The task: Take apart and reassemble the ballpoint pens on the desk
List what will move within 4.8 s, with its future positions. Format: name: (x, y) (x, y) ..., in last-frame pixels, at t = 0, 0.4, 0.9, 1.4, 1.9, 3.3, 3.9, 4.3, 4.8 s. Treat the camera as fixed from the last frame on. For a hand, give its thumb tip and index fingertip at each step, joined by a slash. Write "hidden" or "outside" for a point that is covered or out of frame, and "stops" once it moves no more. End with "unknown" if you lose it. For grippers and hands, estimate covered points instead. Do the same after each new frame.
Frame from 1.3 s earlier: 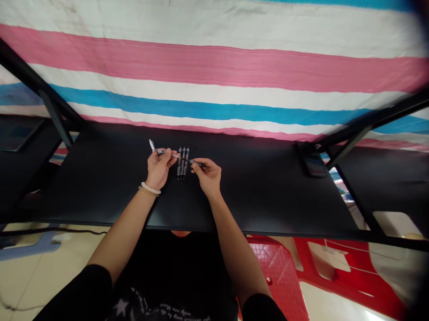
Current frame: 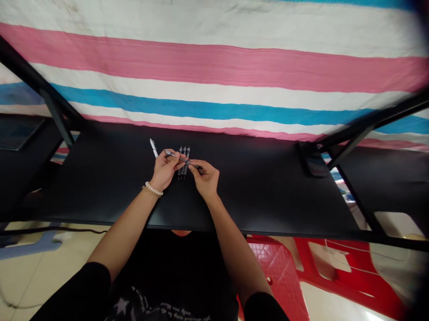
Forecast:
clear ballpoint pen with black trim: (182, 160) (182, 160) (180, 159) (179, 158) (179, 159) (167, 170) (166, 168) (169, 160) (156, 152)
left hand: (181, 152)/(175, 154) (179, 151)/(174, 153) (178, 150)/(173, 153) (177, 149)/(172, 152) (178, 150)/(173, 153) (155, 149)/(157, 164) (153, 145)/(158, 164) (175, 163)/(165, 157) (167, 159)/(168, 152)
right hand: (189, 165)/(188, 163) (188, 164)/(190, 161) (188, 164)/(189, 163) (188, 165)/(188, 162) (188, 164)/(187, 163) (184, 169)/(184, 173) (183, 170)/(184, 173) (182, 172)/(180, 170) (187, 172)/(183, 172)

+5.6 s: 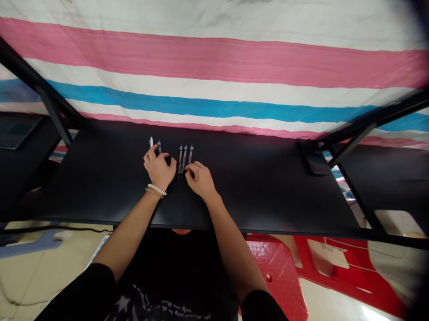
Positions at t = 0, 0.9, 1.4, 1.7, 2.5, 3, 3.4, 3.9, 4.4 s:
clear ballpoint pen with black trim: (190, 159) (196, 156) (179, 154) (180, 156) stops
left hand: (172, 160)/(171, 157) (168, 157)/(164, 153) (174, 148)/(171, 143) (179, 150)/(177, 150) stops
right hand: (189, 171)/(184, 172) (196, 164)/(197, 163) (189, 163)/(187, 160) (192, 160)/(187, 161) (190, 162)/(190, 160) stops

